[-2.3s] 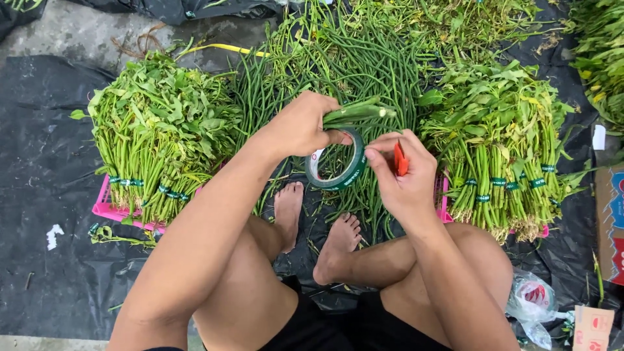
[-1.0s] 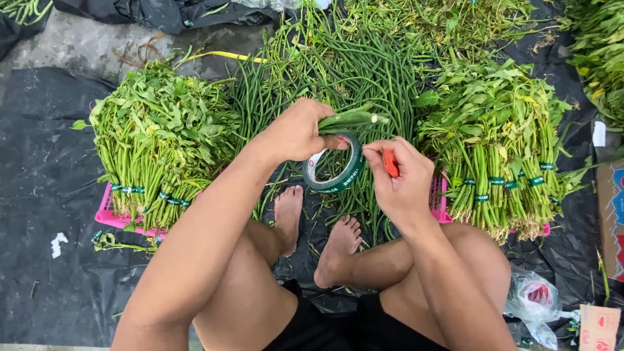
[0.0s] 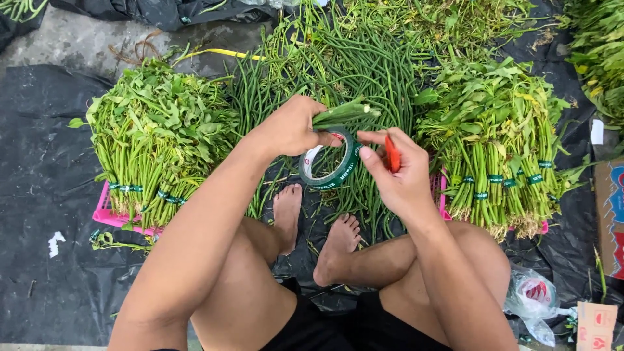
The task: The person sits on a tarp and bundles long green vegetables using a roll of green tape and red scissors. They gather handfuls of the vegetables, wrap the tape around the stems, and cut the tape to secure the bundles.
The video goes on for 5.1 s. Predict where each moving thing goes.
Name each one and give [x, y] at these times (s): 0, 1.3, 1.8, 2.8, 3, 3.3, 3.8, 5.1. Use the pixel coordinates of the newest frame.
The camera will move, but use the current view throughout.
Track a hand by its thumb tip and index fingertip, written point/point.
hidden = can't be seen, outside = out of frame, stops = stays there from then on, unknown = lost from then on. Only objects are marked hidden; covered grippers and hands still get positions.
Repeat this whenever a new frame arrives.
roll of green tape: [330, 159] [330, 152] [332, 139] [321, 136] [314, 139] [308, 137] hidden hidden
red utility knife: [392, 154] [430, 153] [439, 170] [444, 126] [443, 119] [425, 124] [412, 120] [480, 113]
bunch of long green beans: [336, 115] [337, 118] [331, 109] [316, 118] [310, 119] [301, 114] [317, 107] [417, 144]
left hand: [339, 146]/[319, 141] [332, 144]/[318, 142] [326, 136]/[311, 137] [305, 139]/[296, 151] [299, 140]/[293, 150] [299, 133]/[290, 144] [319, 121]/[309, 129] [399, 160]/[393, 152]
right hand: [362, 149]/[359, 137] [391, 144]/[388, 145] [396, 153]/[396, 155] [407, 119]/[403, 117] [408, 115]/[405, 111] [398, 118]/[393, 114] [390, 115]/[426, 105] [446, 106]/[480, 93]

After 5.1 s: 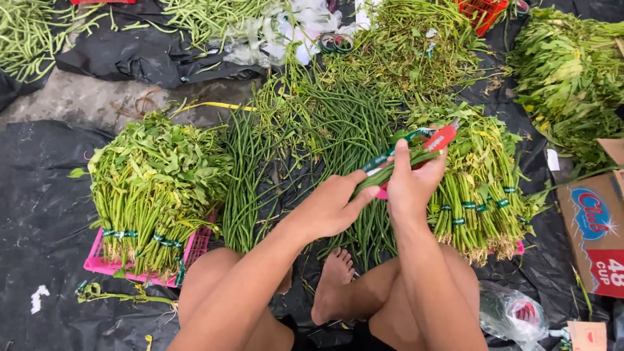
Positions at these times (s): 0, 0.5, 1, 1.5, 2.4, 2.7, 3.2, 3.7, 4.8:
roll of green tape: hidden hidden [332, 229] [338, 184] [342, 198] [346, 210] [348, 200] [346, 206] [339, 202]
red utility knife: [432, 146] [409, 143] [370, 184] [381, 178] [379, 176] [380, 175] [384, 175] [391, 169] [384, 173]
bunch of long green beans: [385, 173] [343, 126] [353, 146] [356, 158] [356, 168] stops
left hand: [371, 186]/[366, 180] [328, 145]/[329, 155] [324, 147]/[324, 170] [334, 155]/[342, 164] [345, 164]/[350, 160] [347, 165]/[355, 158] [348, 165]/[357, 159] [348, 168]/[354, 166] [343, 165]/[350, 161]
right hand: [405, 142]/[430, 130] [391, 144]/[394, 134] [347, 181]/[347, 180] [358, 178]/[354, 170] [361, 172]/[361, 172] [363, 166]/[362, 165] [364, 164]/[365, 161] [372, 169]/[374, 143] [364, 169]/[359, 164]

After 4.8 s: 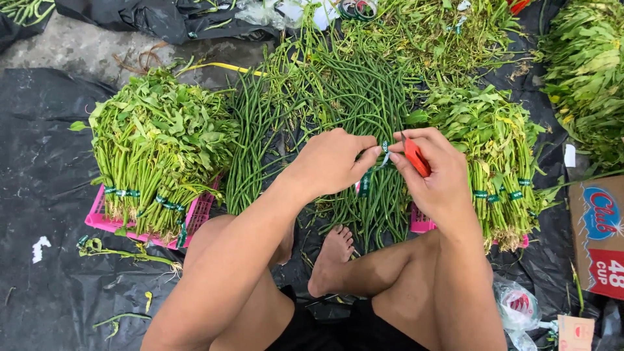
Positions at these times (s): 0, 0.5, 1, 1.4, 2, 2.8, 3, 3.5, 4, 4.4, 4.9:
roll of green tape: [362, 185] [359, 194] [361, 200] [368, 200] [365, 206] [371, 195] [374, 195] [375, 197] [377, 188] [376, 164] [356, 169]
red utility knife: [416, 158] [410, 163] [420, 155] [426, 153] [420, 152] [423, 153] [423, 153] [443, 145] [458, 144] [467, 158] [379, 177]
bunch of long green beans: [383, 149] [384, 149] [386, 158] [388, 159] [391, 153] [387, 150] [388, 153] [398, 164] [398, 155] [393, 128] [384, 125]
left hand: [370, 146]/[376, 142] [373, 148]/[379, 145] [375, 156]/[380, 156] [377, 160]/[382, 161] [384, 159]/[386, 145] [384, 156]/[389, 136] [393, 162]/[395, 142] [400, 169]/[411, 157] [391, 152]/[398, 147] [370, 127]/[386, 117] [357, 120]/[378, 111]
right hand: [394, 152]/[389, 146] [392, 160]/[403, 160] [391, 159]/[395, 155] [394, 155]/[399, 148] [399, 154]/[402, 128] [398, 153]/[396, 143] [398, 152]/[396, 152] [398, 151]/[418, 135] [431, 134]/[432, 129] [484, 128]/[468, 132] [363, 142]/[356, 144]

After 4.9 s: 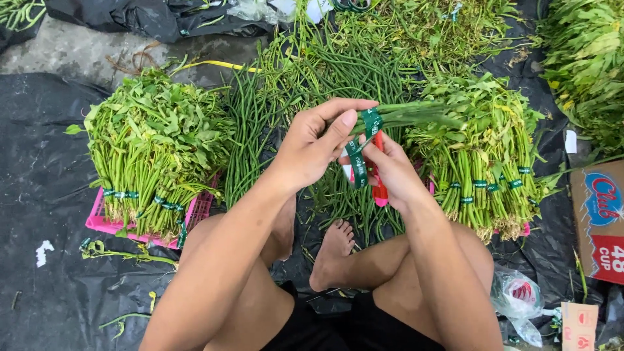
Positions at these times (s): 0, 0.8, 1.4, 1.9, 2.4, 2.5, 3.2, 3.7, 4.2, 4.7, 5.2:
roll of green tape: [355, 164] [356, 174] [398, 122] [425, 117] [417, 124] [415, 131] [399, 130] [362, 138] [346, 141] stops
red utility knife: [378, 171] [379, 169] [440, 130] [485, 136] [467, 148] [466, 143] [446, 146] [392, 151] [370, 152] [368, 158] [375, 163]
bunch of long green beans: [380, 118] [373, 118] [386, 185] [401, 186] [392, 174] [379, 159] [332, 111] [315, 92] [311, 77] [330, 92] [335, 102]
left hand: [353, 114]/[374, 104] [344, 112]/[366, 103] [376, 167]/[390, 182] [385, 188]/[390, 169] [375, 175]/[390, 168] [365, 163]/[378, 155] [339, 103]/[345, 112] [312, 78]/[322, 108] [302, 75]/[306, 89] [329, 95]/[331, 107] [333, 111]/[328, 114]
right hand: [360, 136]/[354, 138] [366, 150]/[356, 140] [419, 115]/[421, 103] [449, 129]/[462, 102] [423, 157]/[442, 114] [415, 153]/[452, 113] [405, 152]/[423, 137] [361, 160]/[371, 150] [344, 162]/[351, 150] [345, 172]/[350, 151] [365, 163]/[361, 148]

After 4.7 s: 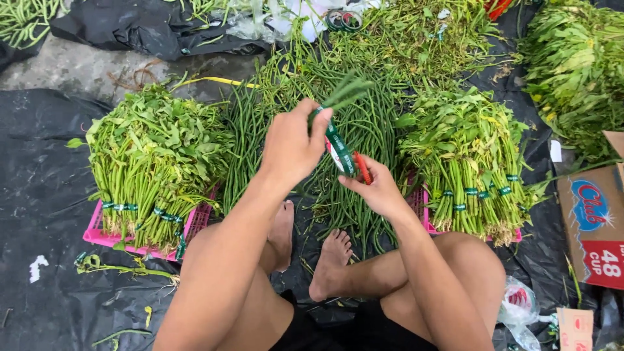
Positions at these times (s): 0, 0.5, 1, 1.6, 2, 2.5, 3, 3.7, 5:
roll of green tape: [339, 154] [337, 151] [332, 150] [325, 151] [331, 156] [333, 152] [332, 151] hidden [259, 151]
red utility knife: [362, 169] [368, 173] [377, 156] [364, 161] [357, 161] [356, 165] [354, 167] [403, 147] [362, 157]
bunch of long green beans: [325, 107] [330, 116] [326, 117] [327, 114] [336, 118] [339, 118] [339, 120] [323, 119] [321, 118]
left hand: [324, 109]/[325, 120] [328, 124]/[323, 127] [322, 120]/[318, 120] [324, 117]/[316, 114] [335, 124]/[326, 119] [337, 125]/[329, 121] [336, 128]/[328, 125] [324, 101]/[330, 124] [321, 93]/[335, 120]
right hand: [340, 182]/[344, 163] [359, 173]/[355, 160] [376, 171]/[376, 148] [370, 169]/[367, 167] [364, 170]/[364, 160] [362, 173]/[361, 163] [357, 174]/[358, 163] [400, 156]/[392, 153] [370, 170]/[361, 175]

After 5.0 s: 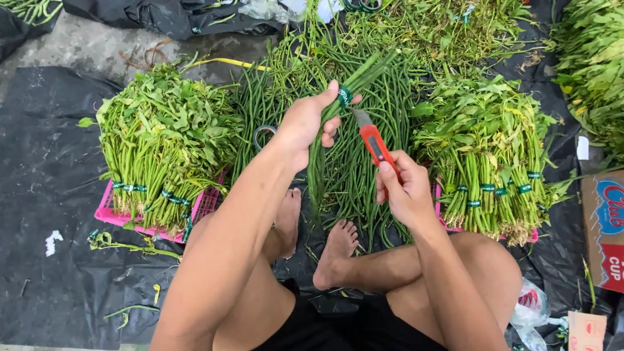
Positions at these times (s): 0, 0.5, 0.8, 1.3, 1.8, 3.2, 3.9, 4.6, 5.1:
red utility knife: [376, 148] [379, 143] [382, 140] [382, 143] [423, 124] [398, 154] [395, 150] [391, 151] [374, 158]
bunch of long green beans: [334, 105] [337, 108] [336, 107] [339, 109] [334, 109] [361, 138] [312, 117] [246, 160] [249, 175]
left hand: [335, 78]/[349, 107] [340, 81]/[350, 115] [337, 81]/[337, 114] [343, 79]/[338, 115] [337, 85]/[343, 115] [356, 144]/[357, 131] [322, 106]/[321, 99] [245, 202]/[249, 197] [269, 203]/[263, 206]
right hand: [384, 162]/[373, 167] [384, 158]/[376, 164] [386, 154]/[379, 161] [389, 157]/[382, 164] [423, 145]/[412, 148] [385, 159]/[384, 160] [386, 158]/[384, 155] [383, 157]/[380, 154] [371, 172]/[368, 170]

